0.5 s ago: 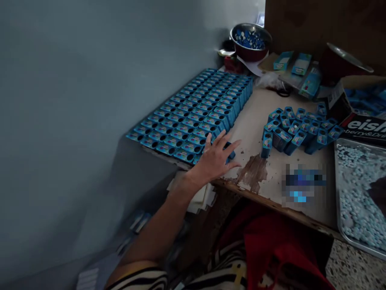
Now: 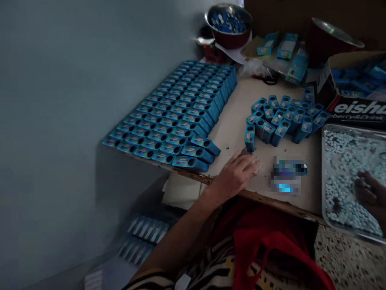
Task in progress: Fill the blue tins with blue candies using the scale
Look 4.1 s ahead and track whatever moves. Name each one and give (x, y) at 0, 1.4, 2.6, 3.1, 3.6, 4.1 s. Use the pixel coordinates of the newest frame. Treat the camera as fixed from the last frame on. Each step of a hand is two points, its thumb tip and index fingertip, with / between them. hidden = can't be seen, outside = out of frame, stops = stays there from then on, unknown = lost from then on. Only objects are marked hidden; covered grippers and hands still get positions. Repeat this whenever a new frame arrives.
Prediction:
blue tin with round opening: (289, 168) (289, 166) (348, 161) (289, 165) stops
handful of pale blue candies: hidden (326, 159) (333, 169) (342, 175) (353, 183) (366, 191)
left hand: (250, 171)/(258, 163) (285, 176)/(285, 153) (337, 158)/(342, 153) (289, 173)/(279, 157) (257, 175)/(250, 158) (256, 172)/(255, 166)
right hand: (351, 166)/(358, 179) (314, 154)/(321, 158) (344, 164)/(343, 163) (342, 164)/(340, 168) (333, 198)/(332, 186) (358, 182)/(365, 183)

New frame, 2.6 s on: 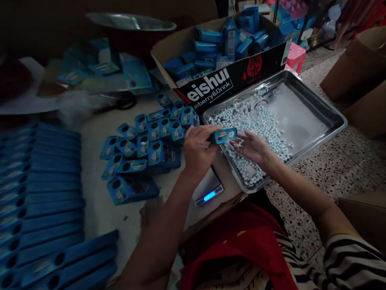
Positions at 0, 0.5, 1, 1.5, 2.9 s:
blue tin with round opening: (224, 136) (183, 183) (186, 184) (186, 184) (196, 174)
handful of pale blue candies: (236, 143) (243, 143) (250, 143) (258, 143) hidden
left hand: (221, 137)/(220, 130) (195, 186)/(179, 178) (165, 218)/(148, 208) (159, 220)/(152, 215) (189, 181)/(190, 169)
right hand: (240, 132)/(237, 132) (230, 137)/(234, 140) (255, 161)/(250, 152) (249, 142)/(255, 137) (201, 166)/(201, 165)

